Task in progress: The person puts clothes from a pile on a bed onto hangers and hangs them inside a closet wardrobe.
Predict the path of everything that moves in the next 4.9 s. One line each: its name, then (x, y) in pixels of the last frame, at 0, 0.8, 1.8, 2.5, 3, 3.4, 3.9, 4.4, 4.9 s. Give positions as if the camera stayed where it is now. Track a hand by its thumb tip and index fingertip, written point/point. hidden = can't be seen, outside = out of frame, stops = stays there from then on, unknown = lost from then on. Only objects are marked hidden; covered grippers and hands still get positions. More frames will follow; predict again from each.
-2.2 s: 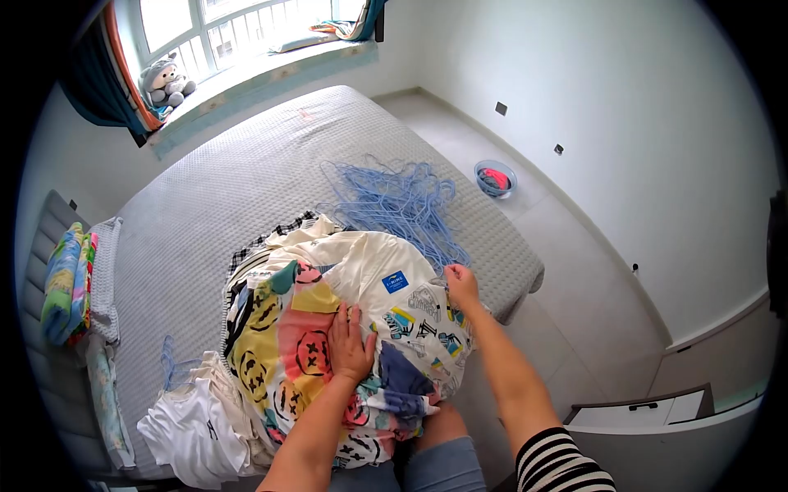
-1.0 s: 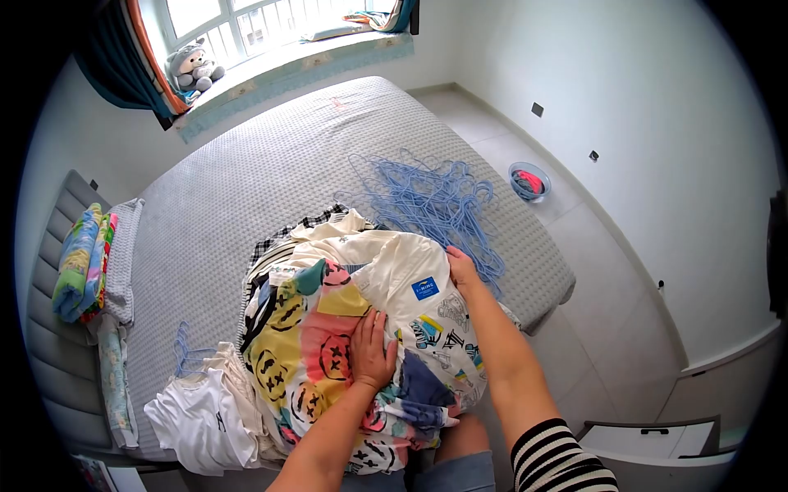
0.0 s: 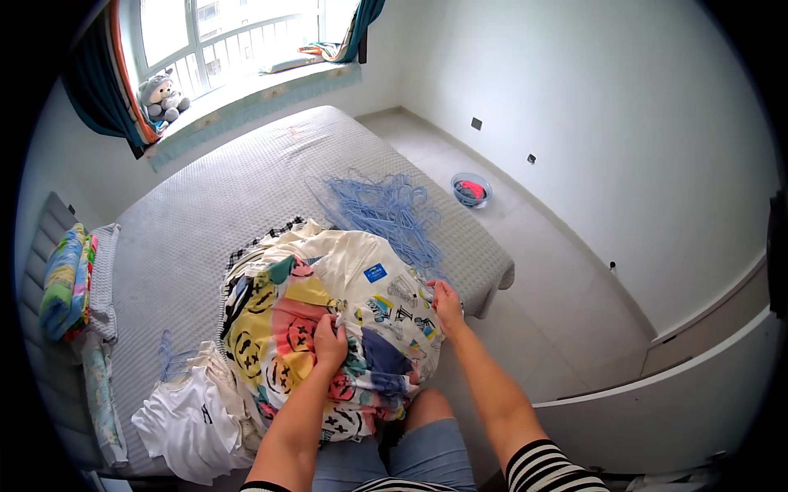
colorful smiley-print T-shirt: (299, 342) (300, 339) (299, 335) (312, 370) (312, 381) (303, 378) (300, 387) (307, 409) (316, 424)
blue wire hanger: hidden (420, 254) (391, 208) (398, 295) (354, 276) (288, 274) (294, 342) (336, 385) (252, 404)
left hand: (341, 325)/(336, 320) (344, 330)/(338, 326) (343, 328)/(338, 322) (368, 376)/(356, 351) (317, 407)/(320, 398) (276, 356)/(262, 340) (256, 382)/(255, 389) (278, 418)/(268, 416) (277, 432)/(285, 423)
right hand: (436, 280)/(425, 283) (418, 259)/(411, 262) (405, 240)/(397, 247) (390, 343)/(401, 337) (352, 310)/(359, 316) (283, 303)/(294, 303) (315, 361)/(317, 353) (329, 381)/(333, 371) (286, 406)/(264, 386)

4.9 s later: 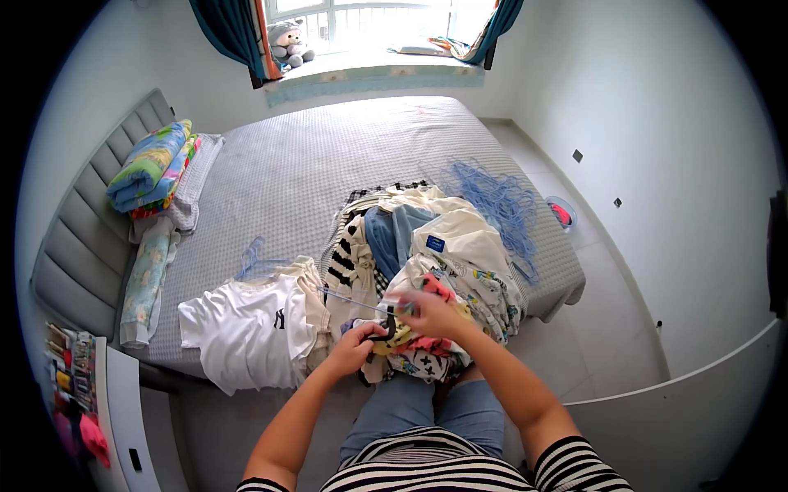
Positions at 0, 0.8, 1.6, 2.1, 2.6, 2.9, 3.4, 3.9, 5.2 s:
colorful smiley-print T-shirt: (412, 344) (410, 351) (414, 335) (420, 339) (413, 337) (401, 337) (405, 336) (355, 334) (265, 329)
blue wire hanger: (369, 305) (387, 304) (459, 305) (438, 321) (435, 283) (389, 291) (385, 289) (314, 266) (246, 272)
left hand: (372, 342)/(384, 336) (389, 325)/(393, 318) (364, 276)/(368, 276) (413, 299)/(411, 291) (399, 298)/(395, 295) (339, 298)/(335, 304) (338, 309)/(330, 313) (279, 336)/(284, 340) (240, 317)/(221, 304)
right hand: (403, 314)/(390, 291) (411, 331)/(407, 315) (481, 313)/(470, 302) (439, 305)/(434, 305) (420, 328)/(429, 311) (456, 335)/(458, 320) (465, 310)/(465, 298) (374, 262)/(385, 260) (276, 285)/(280, 260)

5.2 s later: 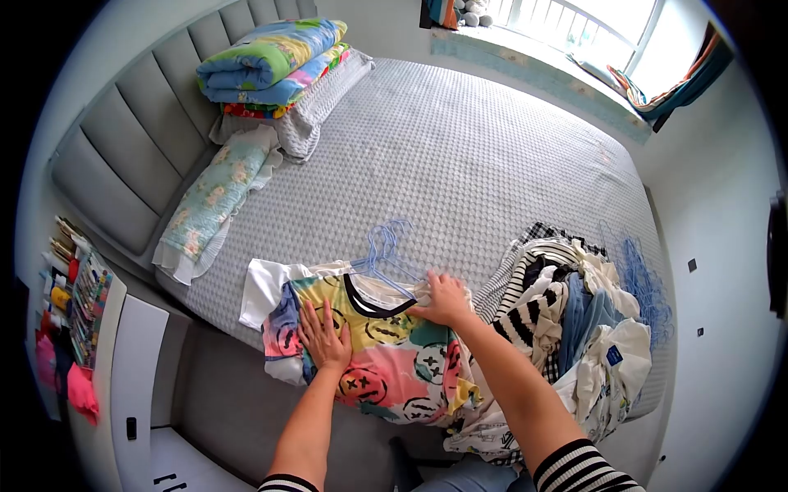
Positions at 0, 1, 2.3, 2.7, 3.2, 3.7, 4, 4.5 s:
colorful smiley-print T-shirt: (376, 357) (395, 466) hidden hidden hidden hidden hidden hidden
blue wire hanger: (377, 268) (421, 430) hidden hidden hidden hidden hidden hidden
bunch of white shirts on hangers: (273, 285) (268, 366) hidden hidden hidden hidden hidden hidden
left hand: (344, 324)/(324, 300) (454, 390)/(463, 361) unknown
right hand: (415, 308)/(431, 274) (404, 423)/(413, 424) unknown

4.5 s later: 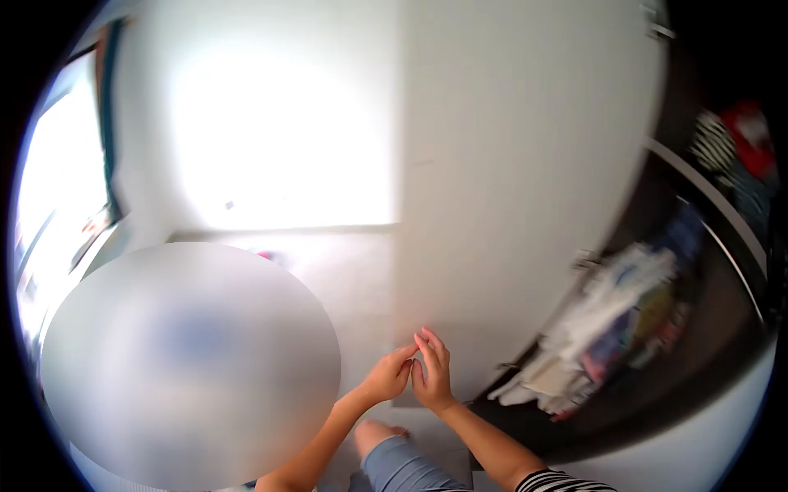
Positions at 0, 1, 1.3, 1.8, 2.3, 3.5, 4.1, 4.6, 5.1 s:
white printed hoodie: hidden outside outside outside (247, 447) (237, 445) (248, 491) outside outside
blue wire hanger: hidden hidden hidden hidden hidden (260, 365) (240, 433) (267, 422) (264, 445)
left hand: (408, 364)/(422, 343) outside/(227, 484) (254, 489)/(248, 481) (224, 478)/(217, 474) (232, 435)/(217, 427) (237, 450)/(226, 443) (234, 479)/(232, 480) (233, 489)/(228, 487) (221, 463)/(216, 459)
right hand: (419, 361)/(418, 336) outside (261, 442)/(250, 437) (276, 420)/(275, 415) (272, 395)/(266, 380) (284, 374)/(286, 374) (261, 442)/(249, 423) (269, 434)/(274, 424) (262, 442)/(277, 442)

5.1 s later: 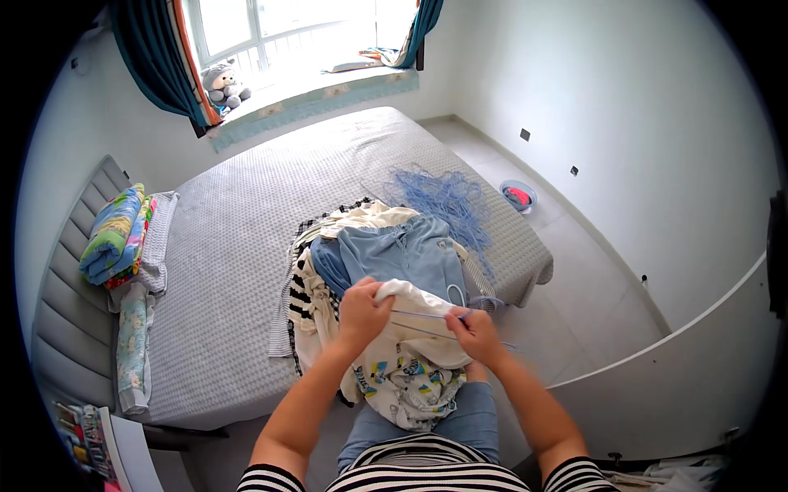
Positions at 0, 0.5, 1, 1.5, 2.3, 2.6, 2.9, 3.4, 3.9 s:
white printed hoodie: (409, 354) (402, 358) (393, 357) (391, 355) (390, 350) (394, 352) (389, 347) (320, 356) (254, 357)
blue wire hanger: (443, 320) (432, 318) (427, 309) (423, 313) (421, 302) (404, 297) (387, 292) (288, 278) (214, 310)
left hand: (392, 296)/(391, 290) (377, 305)/(370, 305) (336, 306)/(327, 314) (332, 317)/(331, 317) (336, 310)/(324, 318) (345, 320)/(332, 324) (326, 309)/(323, 317) (222, 364)/(236, 355) (184, 353)/(168, 356)
right hand: (447, 317)/(454, 328) (431, 303)/(436, 290) (467, 335)/(465, 326) (454, 329)/(456, 320) (470, 312)/(473, 310) (473, 308)/(475, 302) (446, 288)/(454, 264) (337, 281)/(341, 281) (250, 298)/(249, 285)

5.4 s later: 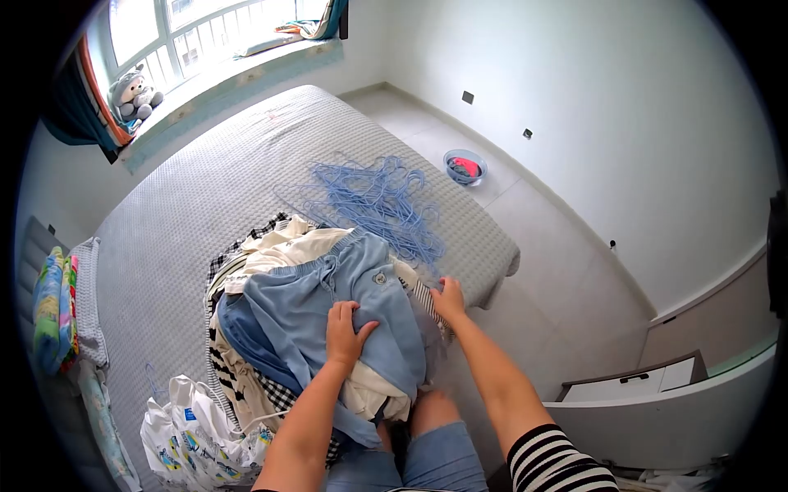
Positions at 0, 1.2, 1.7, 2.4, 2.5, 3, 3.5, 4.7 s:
light blue shorts: (345, 307) (374, 380) (368, 383) (373, 402) (373, 410) (366, 417) (370, 421) (387, 410)
blue wire hanger: (428, 268) (391, 282) (379, 308) (406, 352) (409, 354) (398, 407) (407, 408) (439, 393)
left hand: (375, 323)/(357, 307) (369, 375)/(372, 358) (316, 390)/(311, 361) (344, 379)/(329, 368) (341, 400)/(328, 389) (346, 419)/(338, 402) (359, 425)/(355, 406) (394, 377)/(392, 365)
right hand: (432, 286)/(441, 278) (416, 329)/(421, 317) (379, 344)/(387, 326) (417, 387)/(428, 390) (423, 388)/(434, 391) (367, 435)/(369, 412) (394, 409)/(392, 398) (451, 399)/(449, 393)

